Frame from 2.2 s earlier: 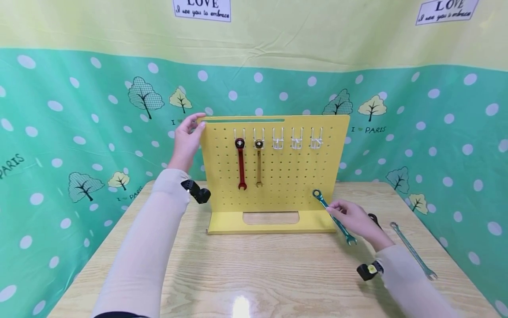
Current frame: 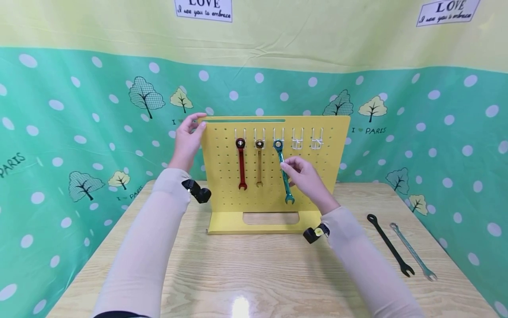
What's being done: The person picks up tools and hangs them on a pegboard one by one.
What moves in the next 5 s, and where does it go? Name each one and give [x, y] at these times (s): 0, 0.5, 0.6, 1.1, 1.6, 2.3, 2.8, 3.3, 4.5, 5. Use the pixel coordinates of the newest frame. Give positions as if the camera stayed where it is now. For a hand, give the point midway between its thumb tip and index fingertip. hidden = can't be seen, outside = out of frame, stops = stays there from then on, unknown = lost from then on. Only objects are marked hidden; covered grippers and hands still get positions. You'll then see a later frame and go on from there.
right hand: [279, 165] [277, 164] [276, 163] [276, 162] [278, 164] [290, 177] [315, 190] [351, 210] [386, 234] [383, 237]

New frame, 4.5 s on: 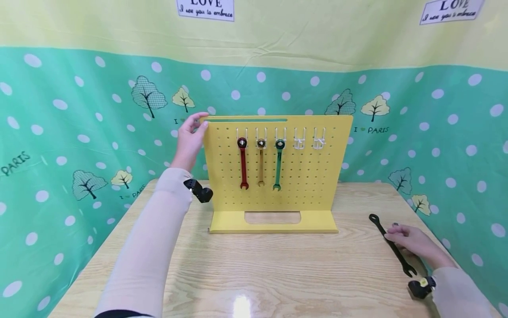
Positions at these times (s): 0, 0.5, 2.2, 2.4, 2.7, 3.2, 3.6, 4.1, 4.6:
black wrench: [392, 245] [393, 245] [395, 245] [394, 243] [392, 242] [385, 238] [370, 229] [348, 213] [326, 195]
right hand: [388, 234] [385, 237] [386, 238] [383, 235] [384, 233] [377, 227] [363, 219] [341, 205] [321, 186]

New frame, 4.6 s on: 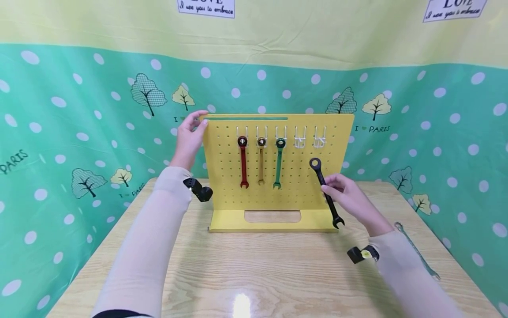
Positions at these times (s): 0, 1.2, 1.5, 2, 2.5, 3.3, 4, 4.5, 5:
black wrench: [327, 194] [306, 174] [304, 173] [298, 168] stops
right hand: [321, 186] [302, 166] [300, 166] [296, 164] [296, 163] [302, 168] [326, 187] [359, 203] [396, 221]

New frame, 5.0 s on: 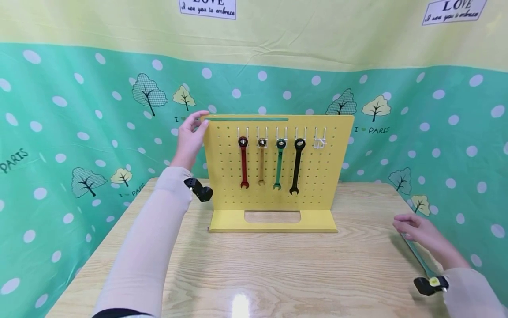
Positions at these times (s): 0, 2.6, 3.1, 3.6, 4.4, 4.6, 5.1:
silver wrench: [415, 252] hidden hidden [400, 237] [367, 202] [360, 195] [340, 179]

